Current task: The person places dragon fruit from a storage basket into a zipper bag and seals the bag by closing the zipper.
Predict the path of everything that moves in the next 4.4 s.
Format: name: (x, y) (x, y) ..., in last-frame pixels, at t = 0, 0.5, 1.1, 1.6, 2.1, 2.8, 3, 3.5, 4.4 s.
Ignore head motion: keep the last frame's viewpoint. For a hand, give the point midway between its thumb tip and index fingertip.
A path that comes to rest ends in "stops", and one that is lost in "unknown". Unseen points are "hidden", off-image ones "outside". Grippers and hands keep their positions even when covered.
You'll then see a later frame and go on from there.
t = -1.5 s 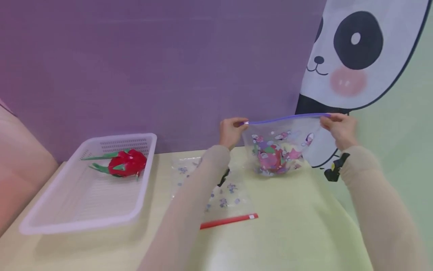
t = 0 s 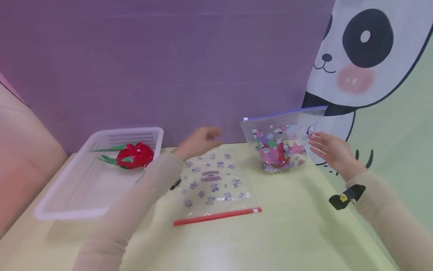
clear red-zipper bag: (212, 184) (212, 184) (212, 184) (209, 181) (210, 181) (208, 176) (206, 174) (205, 155) (209, 159)
left hand: (222, 139) (205, 185) (191, 209) (191, 213) (192, 210) (199, 175) (201, 165) (179, 153) (184, 163)

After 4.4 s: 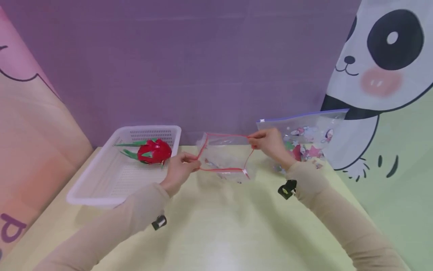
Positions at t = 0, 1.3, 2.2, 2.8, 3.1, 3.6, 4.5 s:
left hand: (200, 160) (166, 154) (156, 148) (157, 150) (156, 150) stops

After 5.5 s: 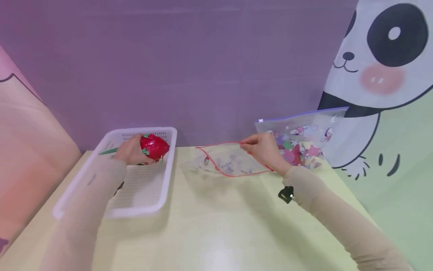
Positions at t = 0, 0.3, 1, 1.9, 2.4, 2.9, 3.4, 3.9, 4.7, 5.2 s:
clear red-zipper bag: (228, 160) (229, 160) (230, 160) (228, 160) (228, 160) (233, 160) (236, 160) (248, 173) (231, 170) (232, 171)
red dragon fruit with green tips: (152, 147) (150, 143) (156, 146) (179, 159) (192, 165) (211, 169) (220, 173) (223, 169) (209, 152) (218, 167)
left hand: (151, 150) (148, 147) (154, 151) (178, 163) (192, 169) (209, 171) (217, 175) (220, 170) (207, 155) (215, 170)
right hand: (242, 145) (242, 145) (242, 144) (240, 145) (235, 146) (232, 147) (230, 149) (226, 148) (226, 145) (220, 144)

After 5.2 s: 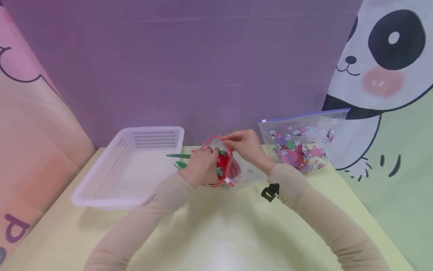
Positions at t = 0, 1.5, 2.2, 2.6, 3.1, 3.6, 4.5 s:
clear red-zipper bag: (235, 167) (229, 166) (237, 157) (237, 155) (234, 147) (233, 153) (229, 155)
red dragon fruit with green tips: (222, 163) (226, 174) (237, 166) (236, 165) (235, 160) (236, 168) (233, 168)
left hand: (220, 166) (215, 165) (213, 146) (212, 140) (197, 117) (195, 123) (189, 128)
right hand: (224, 141) (239, 135) (255, 136) (262, 162) (276, 129) (274, 123) (269, 124)

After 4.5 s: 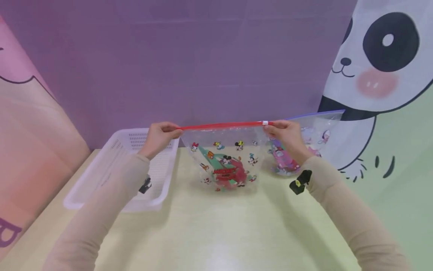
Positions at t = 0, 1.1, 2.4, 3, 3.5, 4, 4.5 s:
left hand: (184, 130) (260, 125) (259, 127) (254, 127) (247, 127) (241, 127) (236, 128)

